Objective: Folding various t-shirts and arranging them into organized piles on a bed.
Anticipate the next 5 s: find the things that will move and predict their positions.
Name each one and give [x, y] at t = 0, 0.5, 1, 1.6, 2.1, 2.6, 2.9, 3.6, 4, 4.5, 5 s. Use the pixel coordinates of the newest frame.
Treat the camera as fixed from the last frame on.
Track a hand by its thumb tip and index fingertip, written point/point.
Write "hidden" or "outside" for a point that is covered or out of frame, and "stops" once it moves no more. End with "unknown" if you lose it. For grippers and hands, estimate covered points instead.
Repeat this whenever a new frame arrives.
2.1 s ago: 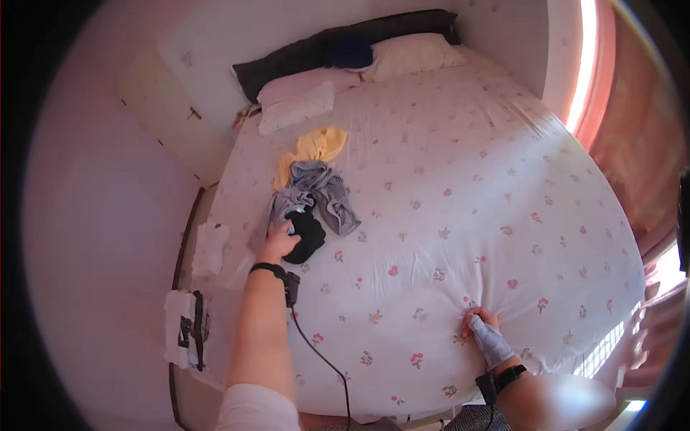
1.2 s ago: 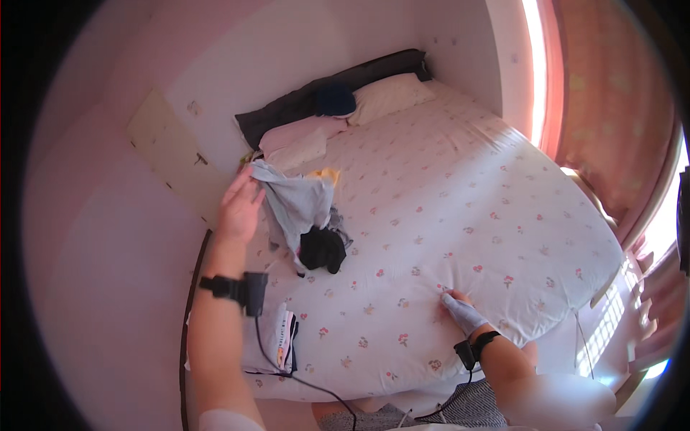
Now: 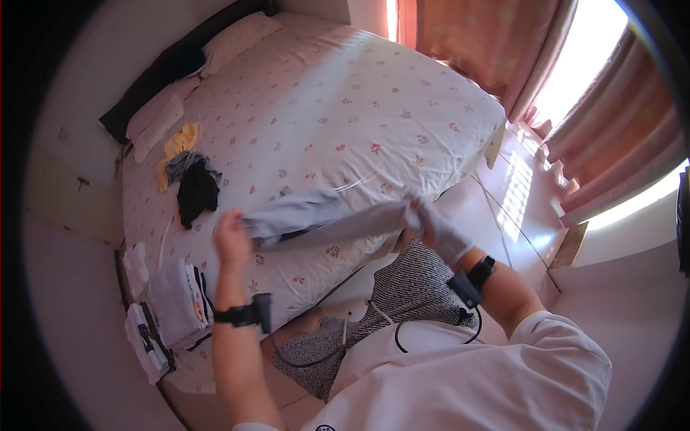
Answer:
light gray printed t-shirt: [318, 220] [339, 263] [340, 268] [321, 264] [289, 266] [280, 275] [239, 275] [215, 219] [289, 300] [197, 353] [185, 316]
left hand: [234, 220]/[240, 213] [240, 364]/[240, 362] [329, 358]/[332, 341] [276, 337]/[276, 331] [211, 331]/[216, 335] [200, 366]/[194, 368] [126, 356]/[141, 335] [74, 321]/[61, 303] [146, 396]/[139, 391] unknown
right hand: [416, 194]/[408, 199] [470, 187]/[456, 183] [445, 271]/[434, 253] [435, 226]/[432, 217] [422, 204]/[408, 191] [432, 176]/[442, 133] [430, 114]/[428, 81] [466, 13]/outside [466, 171]/[459, 154] [351, 337]/[323, 325] [345, 331]/[315, 325]

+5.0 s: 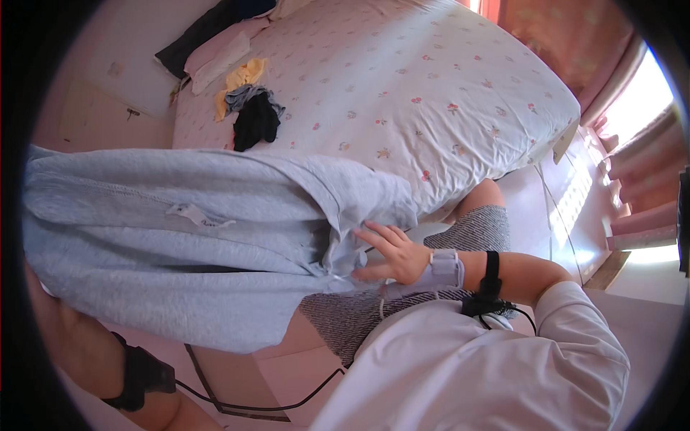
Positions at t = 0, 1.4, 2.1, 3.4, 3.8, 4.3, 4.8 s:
light gray printed t-shirt: [216, 237] [354, 126] [371, 145] [366, 151] [369, 146] [370, 149] [371, 142]
left hand: [56, 279]/[40, 247] [265, 118]/[252, 108] [360, 233]/[336, 219] [270, 174]/[278, 179] [251, 186]/[248, 190] [259, 182]/[250, 184] [268, 186]/[261, 181]
right hand: [385, 287]/[356, 274] [389, 48]/[388, 34] [461, 180]/[453, 157] [445, 78]/[443, 80] [448, 69]/[444, 75] [440, 71]/[440, 81] [444, 71]/[445, 73]

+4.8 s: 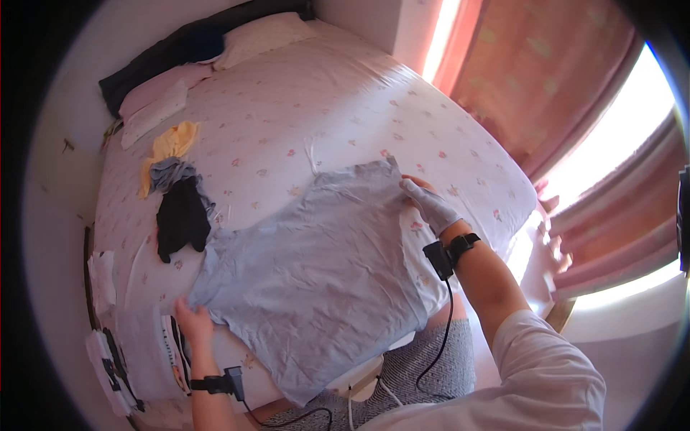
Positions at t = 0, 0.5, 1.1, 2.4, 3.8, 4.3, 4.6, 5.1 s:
light gray printed t-shirt: [318, 269] [353, 264] [337, 280] [321, 288] [270, 276] [292, 292] [288, 297] [294, 296]
left hand: [200, 306]/[191, 298] [391, 191]/[367, 183] [307, 193]/[307, 193] [315, 193]/[302, 179] [324, 388]/[317, 389] [320, 388]/[307, 381] [325, 399]/[309, 389] [335, 404]/[323, 390]
right hand: [408, 182]/[404, 178] [421, 347]/[419, 327] [405, 375]/[403, 351] [400, 377]/[406, 361] [219, 336]/[215, 321] [268, 268]/[273, 252] [241, 266]/[246, 256] [248, 238]/[254, 219]

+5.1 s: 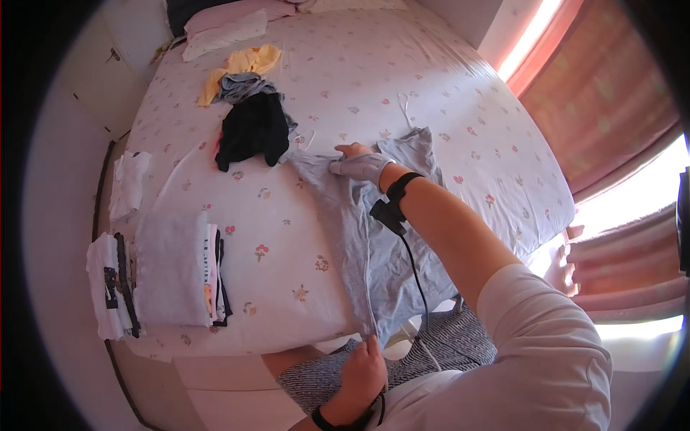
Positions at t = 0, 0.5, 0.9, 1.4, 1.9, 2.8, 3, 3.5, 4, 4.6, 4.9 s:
light gray printed t-shirt: [372, 232] [376, 234] [388, 231] [394, 239] [405, 234] [388, 227] [394, 230] stops
left hand: [379, 355]/[373, 337] [383, 356]/[377, 343] [376, 332]/[359, 331] [373, 342]/[360, 337] [392, 214]/[376, 214] [339, 165]/[325, 163] [355, 167]/[340, 161] [385, 124]/[376, 119] [401, 198]/[385, 208] [391, 195]/[379, 189] [386, 184]/[363, 173]
right hand: [332, 164]/[338, 149] [348, 173]/[351, 151] [437, 238]/[435, 227] [450, 309]/[454, 290] [443, 315]/[447, 295] [442, 328]/[449, 313] [439, 329]/[448, 314] [441, 332]/[448, 319] [440, 330]/[441, 313] [413, 339]/[420, 326] [419, 343]/[425, 330]

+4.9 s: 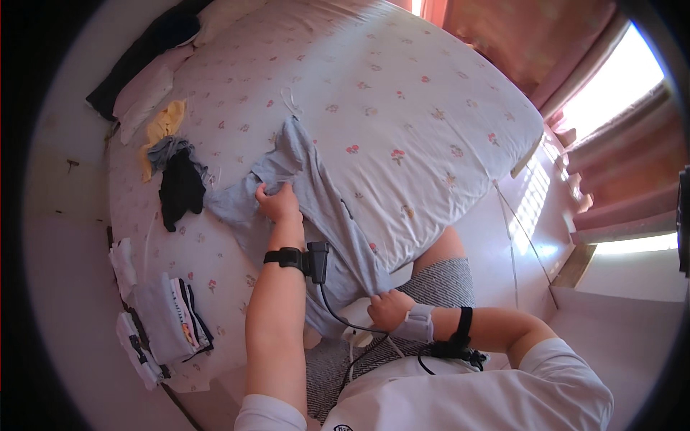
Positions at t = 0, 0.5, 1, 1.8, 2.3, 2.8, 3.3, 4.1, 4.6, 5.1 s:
light gray printed t-shirt: [313, 226] [310, 225] [284, 226] [300, 226] [308, 233] [299, 240] [302, 239] [289, 233] [287, 230] [305, 217]
left hand: [288, 184]/[267, 183] [274, 180]/[267, 167] [335, 182]/[326, 166] [241, 184]/[238, 189] [262, 220]/[249, 222] [339, 324]/[304, 311] [328, 336]/[318, 313] [334, 338]/[332, 327] [328, 288]/[316, 283] [255, 336]/[250, 332]
right hand: [375, 326]/[380, 312] [380, 296]/[370, 267] [382, 300]/[381, 282] [353, 340]/[348, 329] [358, 345]/[355, 333] [353, 348]/[346, 333] [357, 337]/[345, 318] [337, 242]/[337, 223] [307, 178]/[313, 161] [373, 155]/[371, 138]

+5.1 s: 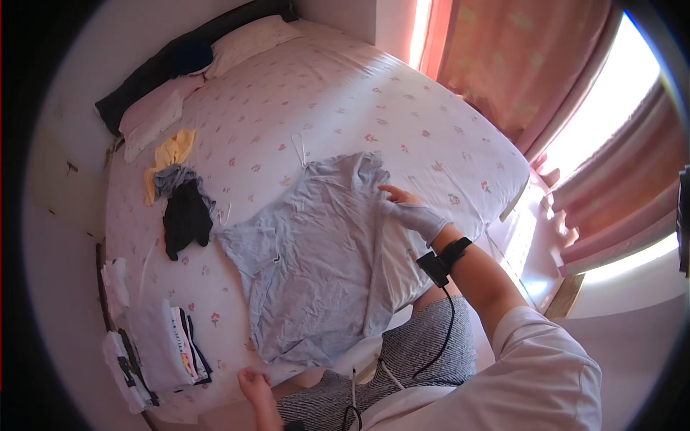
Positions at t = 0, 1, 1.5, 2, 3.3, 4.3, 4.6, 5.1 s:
light gray printed t-shirt: [318, 259] [345, 244] [341, 252] [330, 265] [284, 294] [300, 270] [295, 272] [292, 278]
left hand: [259, 370]/[253, 366] [364, 173]/[347, 177] [326, 156]/[320, 153] [305, 187]/[293, 185] [300, 369]/[298, 364] [210, 285]/[203, 290] [180, 277]/[179, 273] [204, 294]/[181, 296]
right hand: [383, 204]/[381, 188] [369, 212]/[371, 198] [365, 229]/[370, 204] [367, 256]/[365, 234] [179, 251]/[186, 248] [270, 342]/[246, 320] [266, 342]/[244, 321] [238, 281]/[224, 259]

